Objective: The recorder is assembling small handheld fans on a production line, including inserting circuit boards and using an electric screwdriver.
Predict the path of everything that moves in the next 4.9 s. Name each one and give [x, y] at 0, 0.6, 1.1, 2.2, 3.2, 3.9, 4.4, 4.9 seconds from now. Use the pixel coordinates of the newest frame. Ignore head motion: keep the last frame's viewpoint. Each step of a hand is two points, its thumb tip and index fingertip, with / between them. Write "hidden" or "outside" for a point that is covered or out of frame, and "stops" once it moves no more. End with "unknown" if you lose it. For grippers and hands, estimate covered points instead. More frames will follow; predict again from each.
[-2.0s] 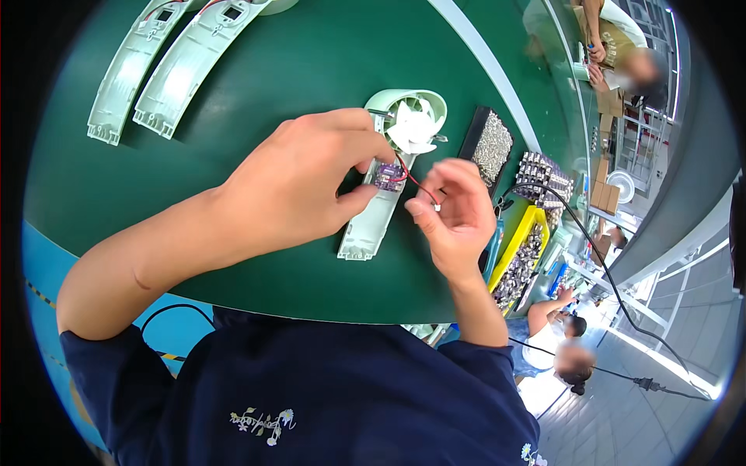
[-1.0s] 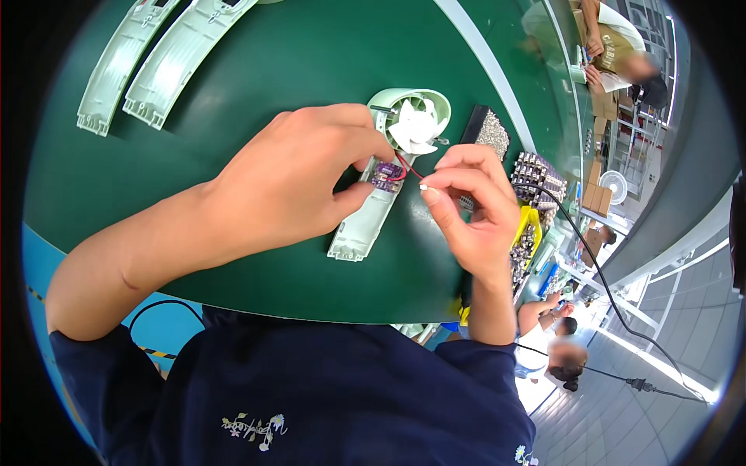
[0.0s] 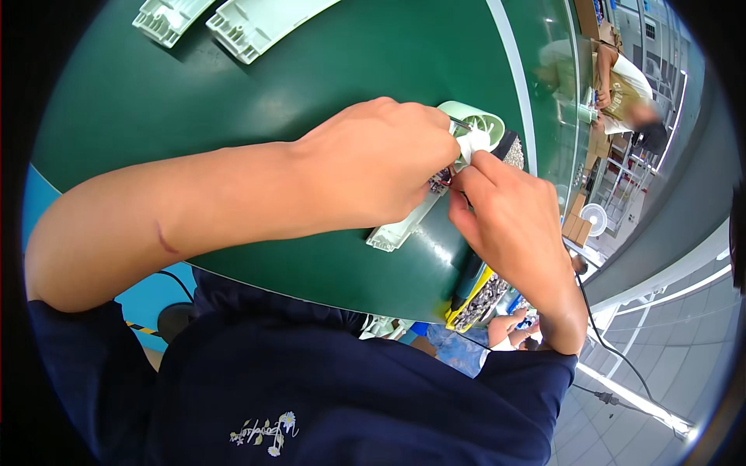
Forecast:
mint green handheld fan housing: [438, 181] [426, 176] [439, 165] [557, 53] [587, 111] stops
mint green handheld fan housing: [268, 21] [268, 21] [268, 21] [268, 21] outside [384, 172] [386, 177] [398, 180]
small purple circuit board: hidden hidden hidden hidden hidden [497, 250] [465, 247] [432, 197]
left hand: [406, 178]/[427, 160] [409, 179]/[429, 160] [435, 171]/[449, 161] [436, 156]/[440, 149] outside [396, 162]/[430, 168] [405, 152]/[429, 147] [414, 151]/[433, 148]
right hand: [460, 198]/[465, 192] [454, 190]/[454, 177] [395, 194]/[460, 165] [551, 41]/[575, 71] [512, 254]/[517, 251] [505, 259]/[507, 239] [455, 245]/[474, 230] [420, 209]/[446, 185]

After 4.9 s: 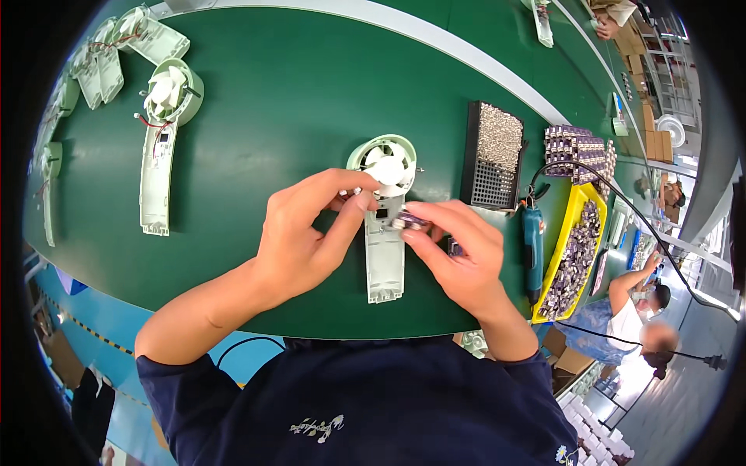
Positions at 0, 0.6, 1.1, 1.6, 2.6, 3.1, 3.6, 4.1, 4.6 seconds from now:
mint green handheld fan housing: [384, 217] [389, 220] [388, 222] [373, 221] [344, 213] [344, 215] [352, 215] [381, 211] [391, 210]
teal electric screwdriver: [534, 250] [534, 250] [534, 250] [534, 250] [631, 298] [620, 213] [621, 221] [562, 321] [516, 359]
small purple circuit board: [409, 221] [386, 223] [384, 224] [385, 228] [375, 219] [373, 220] [378, 221] [390, 219] [393, 219]
left hand: [360, 197]/[374, 185] [363, 195]/[375, 186] [365, 198]/[377, 188] [375, 238]/[384, 220] [359, 225]/[366, 219] [356, 224]/[363, 220] [362, 231]/[370, 222] [376, 229]/[378, 221] [380, 234]/[380, 224]
right hand: [407, 236]/[414, 206] [395, 224]/[395, 207] [389, 239]/[394, 210] [384, 238]/[388, 209] [645, 340]/[659, 273] [637, 256]/[631, 165] [634, 272]/[640, 170] [563, 409]/[654, 287] [500, 429]/[546, 345]

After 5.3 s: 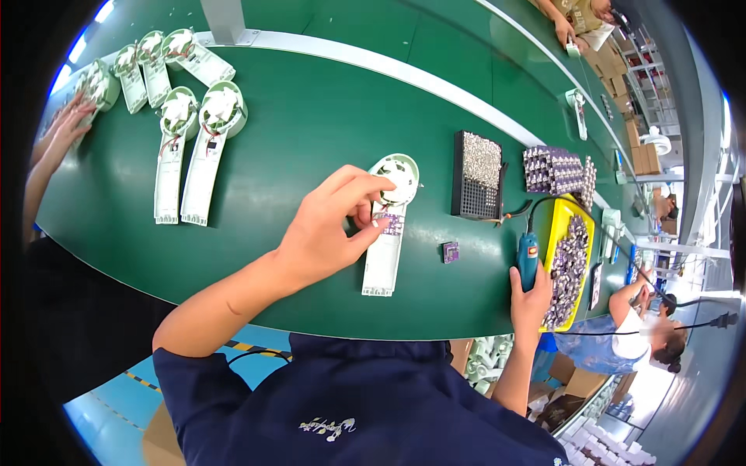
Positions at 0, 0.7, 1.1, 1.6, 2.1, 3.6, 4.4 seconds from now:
mint green handheld fan housing: [388, 224] [385, 225] [427, 213] [403, 220] [398, 225] [403, 225] [408, 224]
teal electric screwdriver: [528, 263] [506, 296] stops
small purple circuit board: [392, 224] [389, 225] [431, 211] [405, 222] [403, 227] [407, 226] [411, 225]
left hand: [379, 222]/[391, 192] [372, 228]/[380, 213] [416, 215]/[416, 208] [391, 228]/[394, 218] [388, 230]/[391, 224] [395, 236]/[399, 221] [398, 236]/[400, 222]
right hand: [516, 271]/[538, 256] [398, 250]/[382, 237] [453, 232]/[421, 227] [413, 250]/[392, 237] [413, 219]/[412, 207] [426, 226]/[425, 215] [432, 231]/[429, 224]

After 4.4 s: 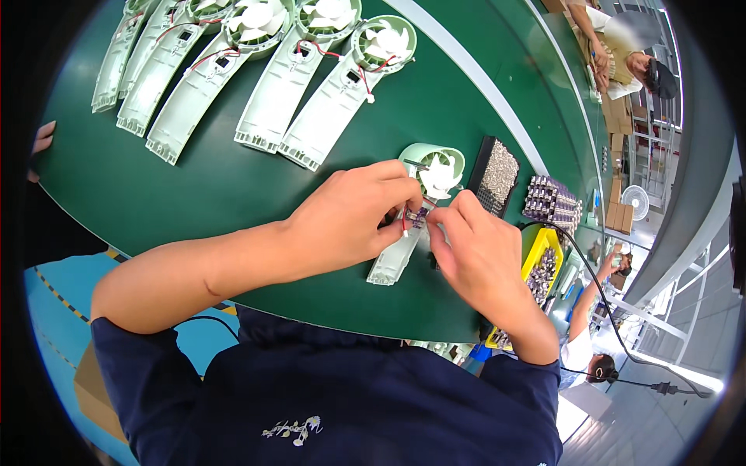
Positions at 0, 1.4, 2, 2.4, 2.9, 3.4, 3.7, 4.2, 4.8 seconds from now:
mint green handheld fan housing: [414, 214] [414, 216] [414, 215] [410, 216] [411, 217] [420, 216] [465, 190] [500, 30] [566, 88]
small purple circuit board: [417, 217] [418, 217] [417, 215] [416, 213] [420, 213] [424, 213] [471, 182] [515, 110] [547, 50]
left hand: [399, 224]/[407, 210] [400, 226]/[413, 200] [404, 223]/[416, 187] [411, 221]/[418, 189] [411, 216]/[416, 186] [410, 218]/[417, 185] [424, 205]/[418, 168] [396, 210]/[415, 204] [351, 91]/[366, 82]
right hand: [436, 230]/[438, 223] [428, 210]/[428, 197] [436, 221]/[443, 214] [436, 227]/[443, 217] [447, 230]/[438, 212] [443, 225]/[437, 209] [484, 174]/[478, 163] [513, 33]/[517, 24] [539, 297]/[542, 290]

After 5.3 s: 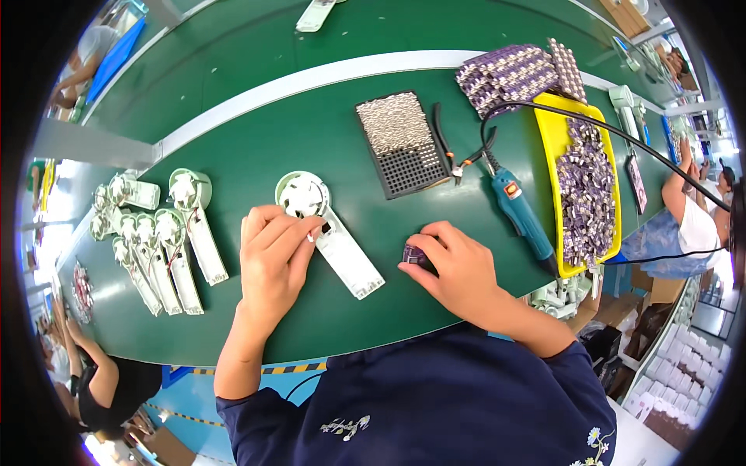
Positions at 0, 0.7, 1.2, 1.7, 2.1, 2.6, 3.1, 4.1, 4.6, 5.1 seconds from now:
teal electric screwdriver: [521, 217] [521, 217] [521, 217] [521, 217] [521, 217] [521, 217] [526, 207] [514, 99] [503, 97] [495, 256]
small purple circuit board: [414, 255] [333, 244] stops
left hand: [311, 233]/[316, 223] [307, 234]/[316, 231] [314, 236]/[315, 231] [315, 235]/[314, 232] [315, 235]/[315, 235] [325, 243]/[321, 238] [334, 256]/[327, 250] stops
right hand: [407, 265]/[413, 236] [357, 244]/[340, 221] [358, 250]/[337, 228] [356, 253]/[338, 233] [356, 254]/[340, 235] [354, 253]/[339, 236] [513, 213]/[533, 189] [549, 130]/[508, 50] [521, 133]/[473, 75] [544, 382]/[566, 133]

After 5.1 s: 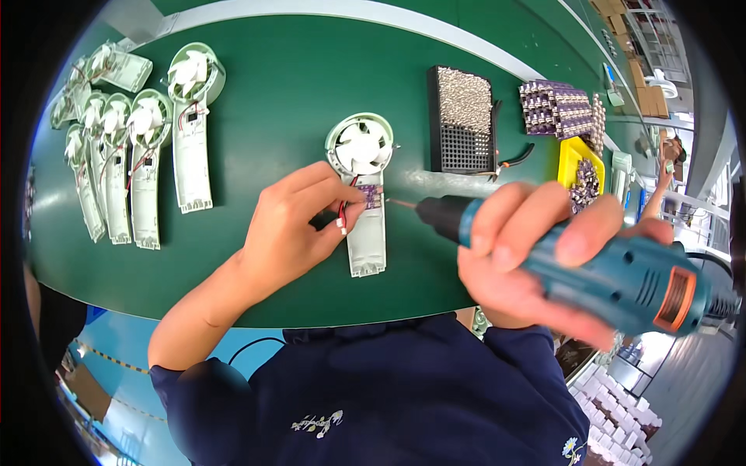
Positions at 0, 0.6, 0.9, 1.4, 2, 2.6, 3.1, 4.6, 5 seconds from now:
mint green handheld fan housing: [365, 193] [365, 195] [368, 196] [330, 165] [336, 184] [359, 188] [361, 192] [374, 191] [372, 193]
teal electric screwdriver: [571, 262] [540, 290] [543, 293] [367, 351] [515, 232] [515, 232] [515, 232] hidden hidden
small purple circuit board: [369, 196] [371, 197] [373, 198] [353, 191] [333, 185] [364, 192] [366, 199] [379, 189] [376, 191]
left hand: [354, 207]/[354, 198] [350, 212]/[354, 201] [352, 214]/[357, 202] [323, 205]/[320, 197] [324, 190]/[327, 175] [348, 198]/[352, 171] [354, 203]/[353, 187] [365, 197]/[362, 185] [363, 196]/[358, 185]
right hand: [615, 362]/[683, 213] [536, 405]/[657, 259] [528, 408]/[655, 265] [371, 328]/[347, 228] [457, 227]/[488, 198] [362, 211]/[353, 177] [384, 185]/[378, 169] [414, 194]/[399, 183] [413, 194]/[399, 182]

